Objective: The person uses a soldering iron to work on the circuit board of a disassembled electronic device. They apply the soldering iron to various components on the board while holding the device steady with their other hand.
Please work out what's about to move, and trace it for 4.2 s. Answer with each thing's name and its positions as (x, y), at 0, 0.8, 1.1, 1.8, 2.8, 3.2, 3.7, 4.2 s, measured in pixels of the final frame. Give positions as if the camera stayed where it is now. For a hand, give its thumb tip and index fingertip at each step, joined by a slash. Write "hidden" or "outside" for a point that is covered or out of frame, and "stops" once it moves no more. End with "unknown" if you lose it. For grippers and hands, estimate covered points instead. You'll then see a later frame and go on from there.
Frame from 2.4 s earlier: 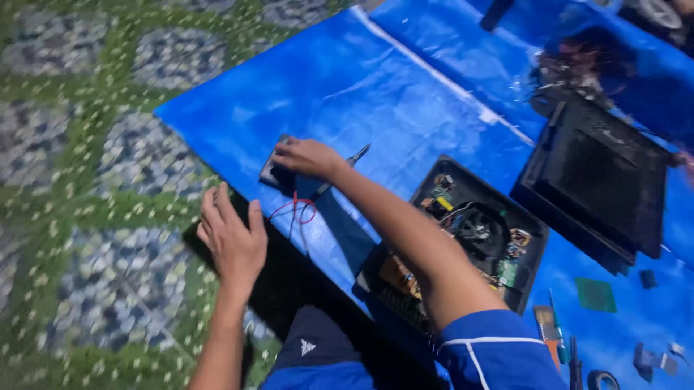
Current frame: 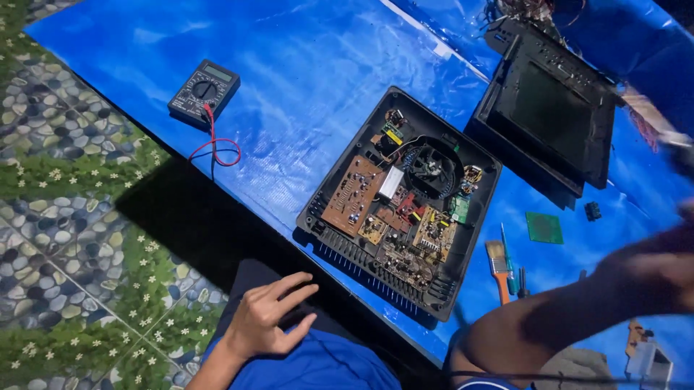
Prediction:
grey soldering iron with black cord: (667, 135) (572, 90) (486, 94) (457, 110) (452, 109) (449, 107) stops
open black device casing with circuit boards: (399, 204) (399, 204) (399, 204) (403, 189) (406, 188) (404, 193) stops
left hand: (309, 316)/(312, 288) (305, 144)/(315, 155) (313, 144)/(324, 170) (307, 145)/(319, 175) (306, 145)/(317, 172) (303, 144)/(313, 170) stops
right hand: outside/(686, 218) (582, 87)/(574, 80) (503, 84)/(489, 85) (457, 101)/(452, 102) (449, 104)/(447, 103) (444, 100)/(442, 101) stops

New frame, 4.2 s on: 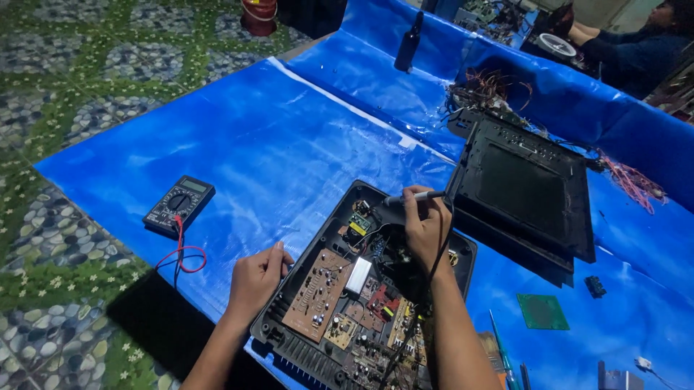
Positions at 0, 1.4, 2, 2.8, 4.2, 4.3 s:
left hand: (278, 246)/(288, 270) (371, 176)/(355, 180) (363, 175)/(358, 185) (359, 173)/(353, 192) stops

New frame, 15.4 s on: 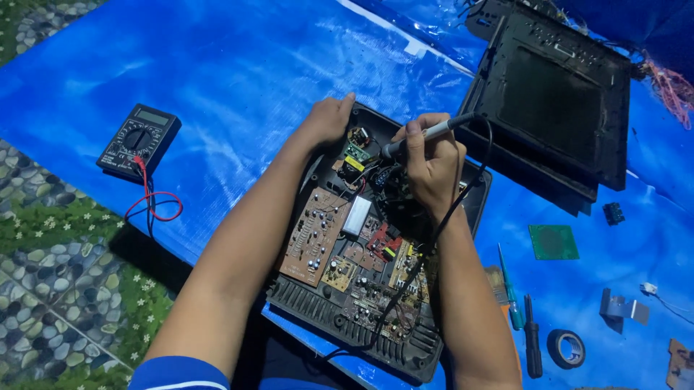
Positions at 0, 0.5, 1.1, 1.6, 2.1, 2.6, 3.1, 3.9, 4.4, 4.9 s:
grey soldering iron with black cord: (419, 136) (420, 138) (419, 139) (419, 139) (418, 139) (419, 139) (420, 138) (421, 137) (447, 137) (442, 145)
right hand: (415, 122)/(412, 133) (414, 122)/(411, 132) (413, 124)/(411, 134) (414, 124)/(410, 135) (414, 126)/(411, 137) (414, 125)/(411, 135) (415, 125)/(412, 136) (418, 122)/(413, 133) (441, 118)/(436, 127) (433, 125)/(429, 137)

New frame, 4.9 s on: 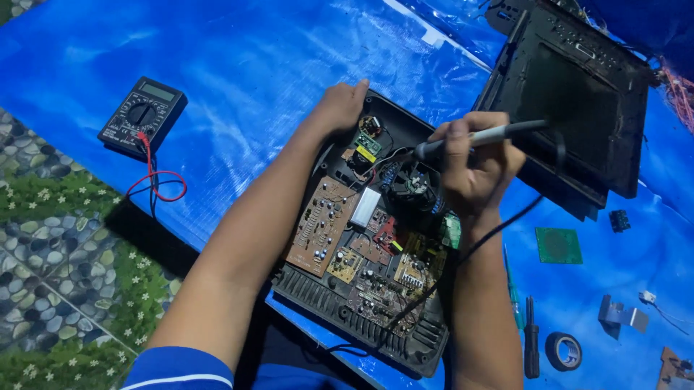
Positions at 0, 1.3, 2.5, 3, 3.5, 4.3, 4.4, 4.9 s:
grey soldering iron with black cord: (464, 141) (425, 145) (428, 143) (424, 147) stops
left hand: (367, 80)/(358, 114) (366, 78)/(351, 113) (362, 93)/(375, 83) (364, 93)/(363, 82) (359, 97)/(359, 95) stops
right hand: (457, 119)/(450, 131) (420, 129)/(417, 135) (416, 130)/(414, 138) (415, 134)/(414, 141) (409, 133)/(409, 139) (411, 134)/(411, 143) stops

